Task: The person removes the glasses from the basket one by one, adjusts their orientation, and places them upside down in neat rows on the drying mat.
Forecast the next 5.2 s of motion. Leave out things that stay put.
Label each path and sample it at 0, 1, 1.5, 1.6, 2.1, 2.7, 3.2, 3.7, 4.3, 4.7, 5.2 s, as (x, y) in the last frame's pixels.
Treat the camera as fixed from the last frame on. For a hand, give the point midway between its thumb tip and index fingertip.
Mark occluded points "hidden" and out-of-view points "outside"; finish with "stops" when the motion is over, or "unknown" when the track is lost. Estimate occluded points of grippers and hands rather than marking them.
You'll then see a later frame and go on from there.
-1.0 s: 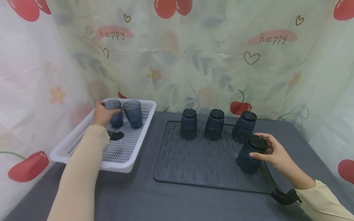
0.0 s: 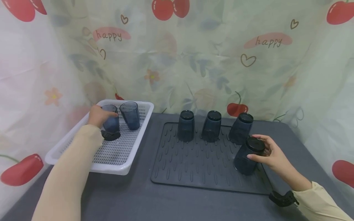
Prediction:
translucent dark blue glass: (111, 120) (110, 116) (118, 113) (122, 113) (137, 113) (163, 120) (188, 133) (195, 140) (196, 141) (203, 147) (206, 154)
left hand: (112, 111) (110, 104) (119, 101) (122, 101) (132, 103) (151, 113) (173, 126) (179, 133) (180, 135) (185, 144) (198, 160)
right hand: (247, 144) (247, 143) (249, 140) (250, 139) (256, 129) (238, 129) (214, 137) (205, 143) (206, 145) (214, 145) (219, 142)

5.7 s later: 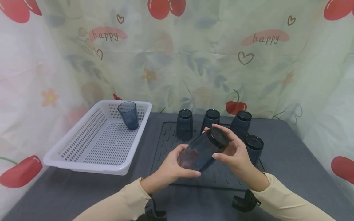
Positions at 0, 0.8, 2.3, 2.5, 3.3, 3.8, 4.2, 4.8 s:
translucent dark blue glass: (204, 150) (212, 147) (213, 148) (213, 149) (212, 151) stops
left hand: (197, 157) (187, 171) (188, 184) stops

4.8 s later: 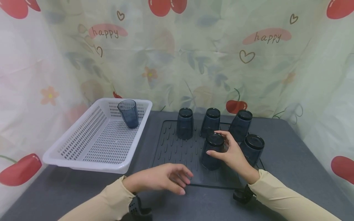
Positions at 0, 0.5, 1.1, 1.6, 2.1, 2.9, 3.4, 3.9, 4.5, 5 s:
left hand: (188, 180) (179, 142) (143, 97) (124, 93) (122, 96) (125, 101) (127, 105) stops

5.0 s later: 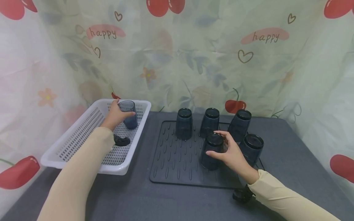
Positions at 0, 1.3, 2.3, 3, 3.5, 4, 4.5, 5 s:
translucent dark blue glass: (128, 115) (128, 115) (125, 120) (124, 118) (117, 109) (114, 103) (127, 101) (147, 110)
left hand: (128, 106) (127, 108) (126, 111) (122, 108) (114, 99) (110, 93) (119, 94) (136, 103)
right hand: (209, 140) (209, 140) (209, 140) (210, 137) (215, 133) (216, 128) stops

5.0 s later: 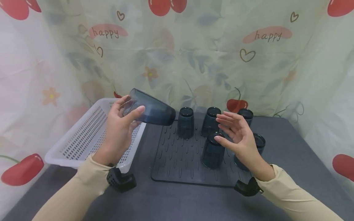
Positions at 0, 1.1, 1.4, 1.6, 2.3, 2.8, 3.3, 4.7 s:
translucent dark blue glass: (149, 109) (192, 132) (196, 135) (197, 136) (199, 138) (205, 140) (205, 143) (203, 153)
left hand: (138, 102) (177, 123) (181, 125) (182, 126) (183, 128) (188, 130) (191, 139) (181, 176)
right hand: (219, 125) (204, 138) (203, 139) (203, 140) (204, 142) (210, 142) (216, 141) (211, 142)

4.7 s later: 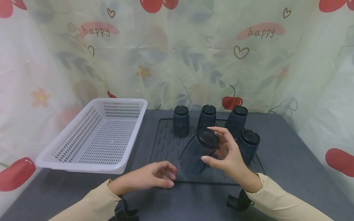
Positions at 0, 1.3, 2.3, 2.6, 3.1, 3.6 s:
translucent dark blue glass: (197, 152) (179, 150) (176, 148) stops
left hand: (176, 175) (174, 193) unknown
right hand: (205, 141) (179, 139) (175, 138) stops

